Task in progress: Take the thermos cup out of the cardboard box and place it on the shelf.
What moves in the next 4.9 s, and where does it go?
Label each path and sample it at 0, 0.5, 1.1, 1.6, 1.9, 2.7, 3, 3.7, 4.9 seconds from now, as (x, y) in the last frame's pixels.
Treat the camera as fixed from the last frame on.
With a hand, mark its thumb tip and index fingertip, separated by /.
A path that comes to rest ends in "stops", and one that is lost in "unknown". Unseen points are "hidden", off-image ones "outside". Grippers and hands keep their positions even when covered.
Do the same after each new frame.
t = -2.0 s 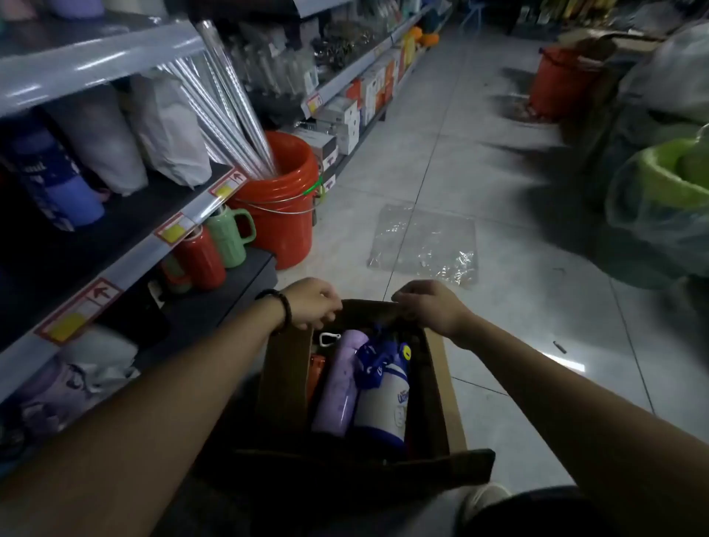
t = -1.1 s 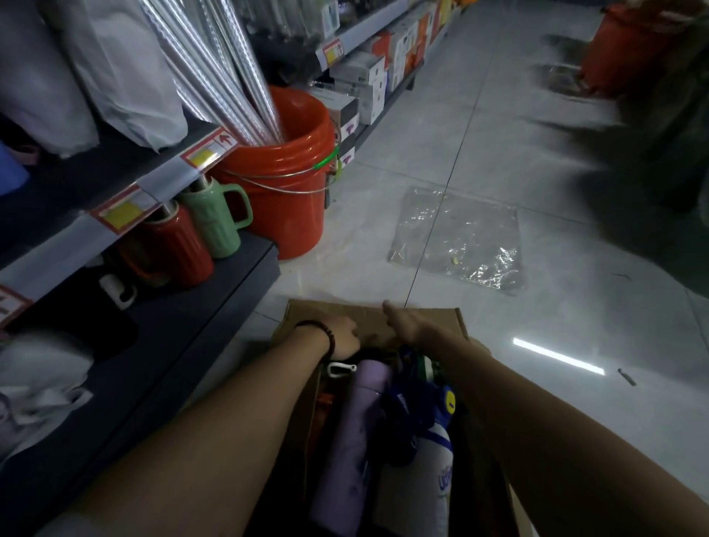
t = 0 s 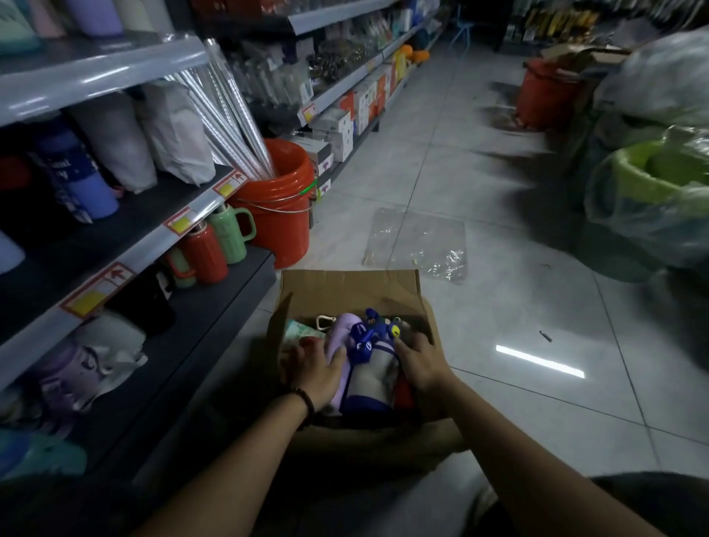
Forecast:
cardboard box: (360, 371) (353, 371) (355, 373) (353, 376) (353, 388) (354, 399) stops
plastic-wrapped beige-pink thermos: hidden (432, 372) (432, 372) (432, 372) (432, 372) (432, 372) (432, 372) (436, 388) (305, 229)
left hand: (341, 345)/(329, 344) (292, 348)/(271, 369) (295, 370)/(265, 371) (289, 397)/(272, 395) (309, 456)/(293, 442) (340, 480)/(337, 470) (368, 441)/(366, 454) (370, 339)/(364, 352) (311, 237)/(292, 209)
right hand: (388, 332)/(400, 342) (415, 349)/(436, 361) (394, 382)/(435, 370) (425, 376)/(457, 373) (400, 445)/(409, 442) (393, 452)/(389, 448) (429, 370)/(428, 373) (424, 362)/(446, 359) (285, 213)/(299, 186)

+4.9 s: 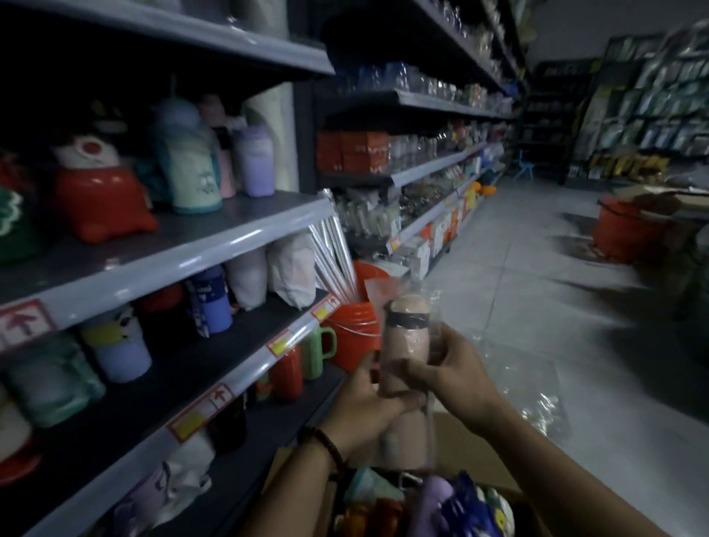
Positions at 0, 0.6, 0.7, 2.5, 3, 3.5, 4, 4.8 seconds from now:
plastic-wrapped beige-pink thermos: (405, 376) (300, 276) (300, 268) (265, 148) (264, 145) (271, 171) stops
blue and white Ultraman bottle: (468, 512) (468, 512) (468, 512) (468, 512) (468, 512) (468, 512) outside (474, 536)
left hand: (426, 402)/(400, 359) (303, 294)/(280, 273) (294, 280)/(275, 258) (271, 288)/(267, 285) (299, 293)/(297, 286) (405, 375)/(397, 368) (449, 444)/(442, 438) (467, 508)/(448, 497)
right hand: (399, 369)/(411, 339) (262, 295)/(301, 264) (261, 275)/(298, 253) (248, 175)/(275, 152) (257, 168)/(296, 152) (404, 342)/(420, 332) (464, 516)/(509, 520) outside/(471, 512)

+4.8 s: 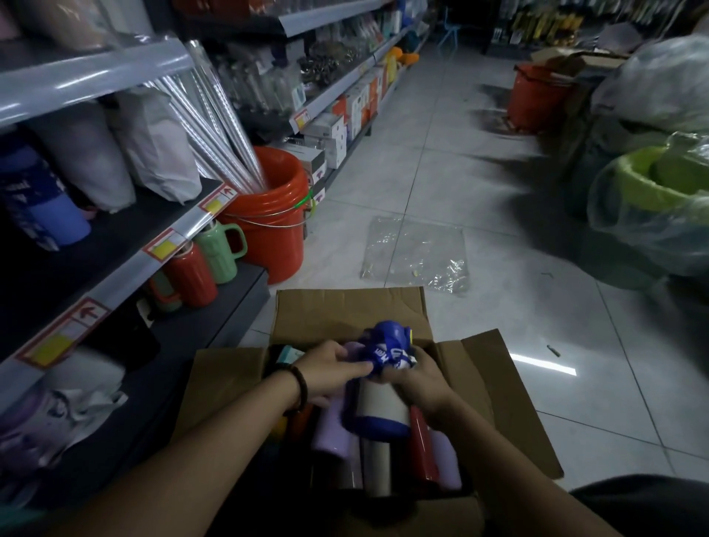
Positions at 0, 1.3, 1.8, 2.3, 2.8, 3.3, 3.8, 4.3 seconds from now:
blue and white Ultraman bottle: (382, 382) (232, 300) (60, 232) outside outside outside outside outside
lavender thermos with clip: (337, 415) (358, 380) (177, 179) outside outside outside outside outside
left hand: (374, 363)/(359, 358) (269, 303)/(218, 280) (138, 231)/(34, 208) (93, 205)/outside (34, 141)/outside (14, 127)/outside outside outside
right hand: (375, 390)/(381, 365) (329, 364)/(360, 355) (169, 178)/(191, 134) outside outside outside outside outside

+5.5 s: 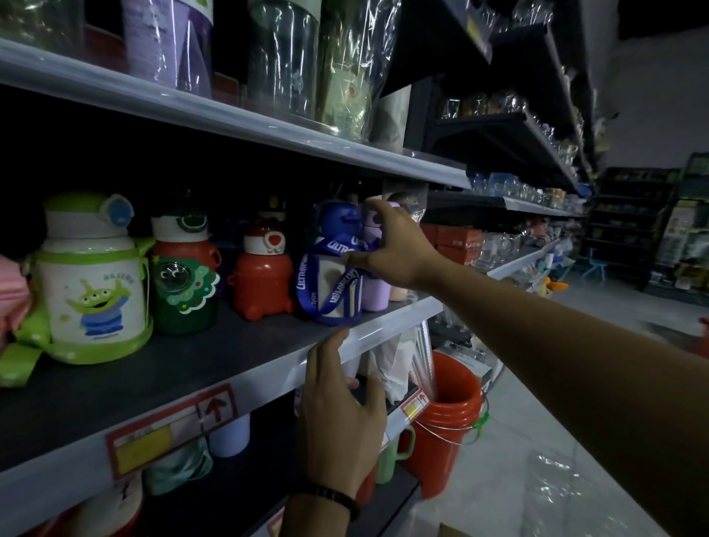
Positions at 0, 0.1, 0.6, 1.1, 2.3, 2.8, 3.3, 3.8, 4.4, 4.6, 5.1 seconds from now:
cream white thermos: hidden hidden hidden outside outside outside outside outside (377, 414) (320, 318) (252, 262)
red thermos with white clip: hidden hidden hidden outside outside outside outside outside (430, 387) (383, 294) (316, 247)
left hand: (377, 373)/(354, 328) (385, 377)/(367, 336) (457, 465)/(451, 447) outside outside outside outside outside (402, 355)/(362, 323) (357, 264)/(309, 227) (284, 222)/(240, 177)
right hand: (342, 259)/(367, 207) (357, 261)/(380, 215) (483, 404)/(489, 409) outside outside outside outside outside (431, 349)/(425, 322) (391, 260)/(386, 243) (323, 221)/(330, 200)

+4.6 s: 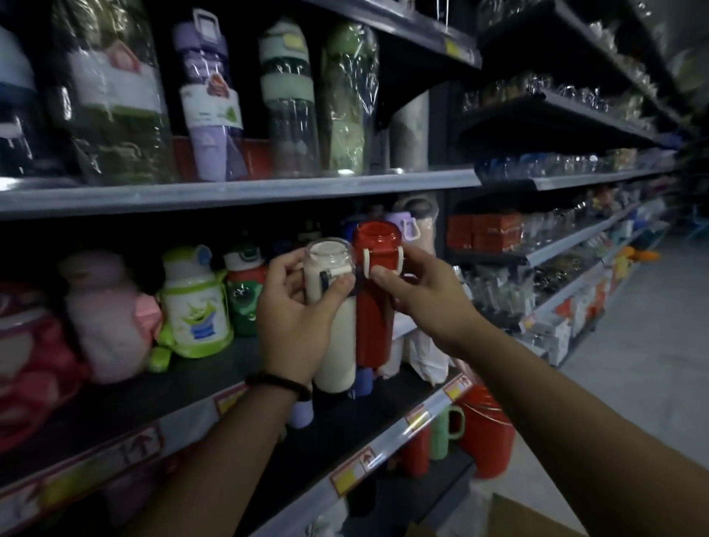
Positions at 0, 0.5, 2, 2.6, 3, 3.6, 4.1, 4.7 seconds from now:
cream white thermos: (332, 316) (285, 276) (294, 281) (301, 286) (298, 277) stops
red thermos with white clip: (376, 295) (328, 262) (333, 276) stops
left hand: (348, 277)/(315, 255) (303, 252)/(271, 226) (318, 306)/(274, 261) (314, 327)/(285, 290) (377, 358)/(356, 334) outside outside outside
right hand: (377, 270)/(375, 257) (330, 247)/(336, 229) (333, 306)/(350, 280) (392, 343)/(401, 335) (441, 388)/(444, 380) outside outside outside

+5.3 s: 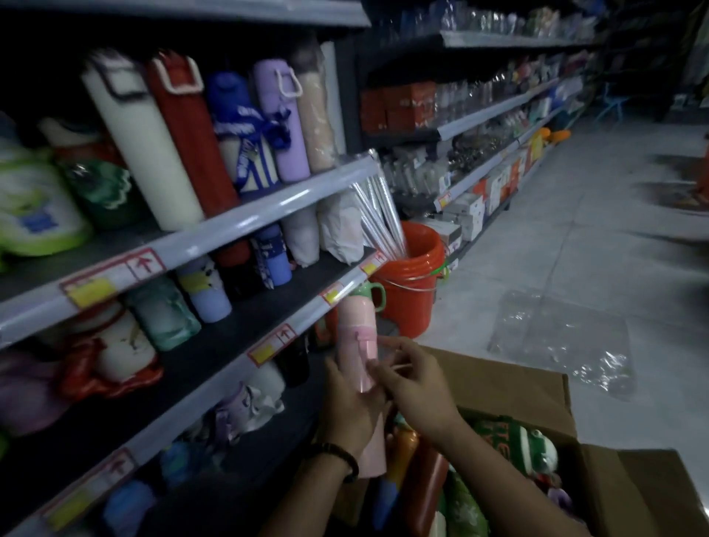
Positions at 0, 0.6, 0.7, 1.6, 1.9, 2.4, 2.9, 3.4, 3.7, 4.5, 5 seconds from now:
tall pink thermos: (361, 382) (161, 232) (126, 206) (76, 159) (113, 162) (106, 159) (108, 179) stops
orange and blue gradient thermos: (394, 474) (394, 474) (394, 474) (394, 474) (394, 474) (394, 474) (394, 474) (399, 457) (398, 461) (385, 438) (278, 329)
rust brown thermos: (424, 487) (424, 487) (424, 487) (424, 487) (424, 487) (424, 487) (424, 487) (425, 485) (425, 485) (419, 445) (335, 335)
left hand: (390, 378)/(350, 352) (164, 216)/(120, 190) (126, 190)/(77, 163) (55, 139)/(20, 119) (86, 145)/(53, 128) (88, 174)/(24, 158) (337, 360)/(327, 351) (405, 460)/(383, 451) (405, 471)/(389, 471) (405, 425)/(384, 418) (290, 320)/(273, 297)
right hand: (373, 361)/(374, 342) (201, 268)/(216, 251) (193, 258)/(200, 243) (224, 271)/(231, 261) (247, 286)/(252, 277) (237, 247)/(249, 240) (356, 331)/(361, 324) (428, 448)/(442, 459) (415, 461)/(436, 467) (398, 423)/(418, 405) (315, 317)/(323, 286)

